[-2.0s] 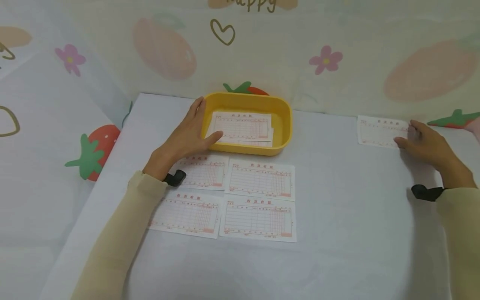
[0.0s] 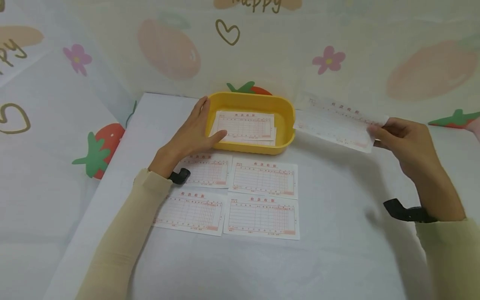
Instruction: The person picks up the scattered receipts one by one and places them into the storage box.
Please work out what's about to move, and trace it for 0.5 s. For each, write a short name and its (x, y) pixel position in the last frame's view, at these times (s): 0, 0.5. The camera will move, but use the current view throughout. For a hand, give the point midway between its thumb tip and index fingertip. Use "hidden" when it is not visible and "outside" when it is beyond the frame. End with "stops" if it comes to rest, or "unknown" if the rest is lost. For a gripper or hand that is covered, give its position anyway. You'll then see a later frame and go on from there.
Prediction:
white receipt with red print: (339, 123) (288, 120)
right hand: (356, 132) (312, 120)

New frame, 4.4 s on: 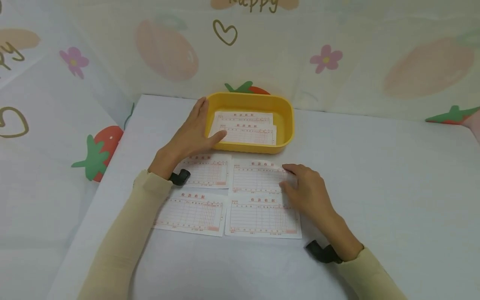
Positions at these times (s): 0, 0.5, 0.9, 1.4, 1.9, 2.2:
white receipt with red print: (264, 178) (271, 170) (282, 169) (285, 168) (286, 162) (287, 146)
right hand: (277, 174) (288, 167) (298, 165) (303, 163) (309, 155) (311, 144)

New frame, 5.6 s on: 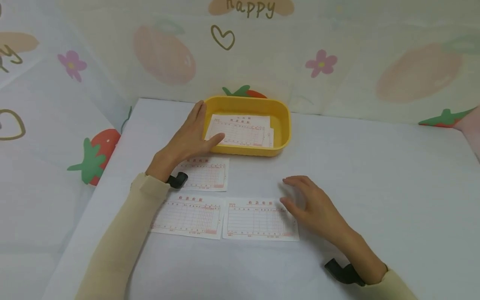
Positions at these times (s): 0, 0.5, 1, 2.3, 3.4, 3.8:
white receipt with red print: (260, 219) (260, 219) (261, 218) (271, 192) (264, 128) (254, 127)
right hand: (277, 189) (276, 207) (276, 210) (292, 186) (285, 122) (275, 118)

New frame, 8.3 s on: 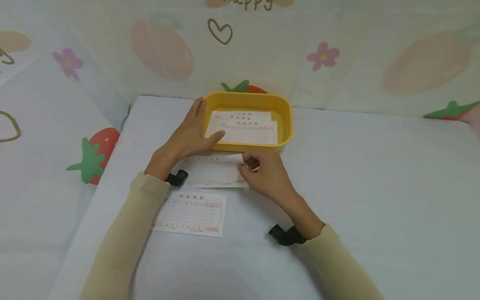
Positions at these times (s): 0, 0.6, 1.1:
white receipt with red print: (215, 171) (238, 159) (259, 125)
right hand: (238, 166) (264, 150) (282, 131)

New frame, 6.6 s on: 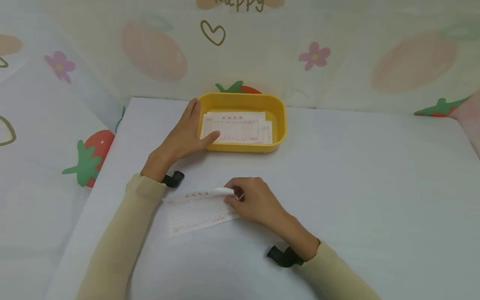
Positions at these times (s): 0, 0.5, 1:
white receipt with red print: (201, 211) (229, 185) (250, 154)
right hand: (223, 195) (249, 176) (272, 148)

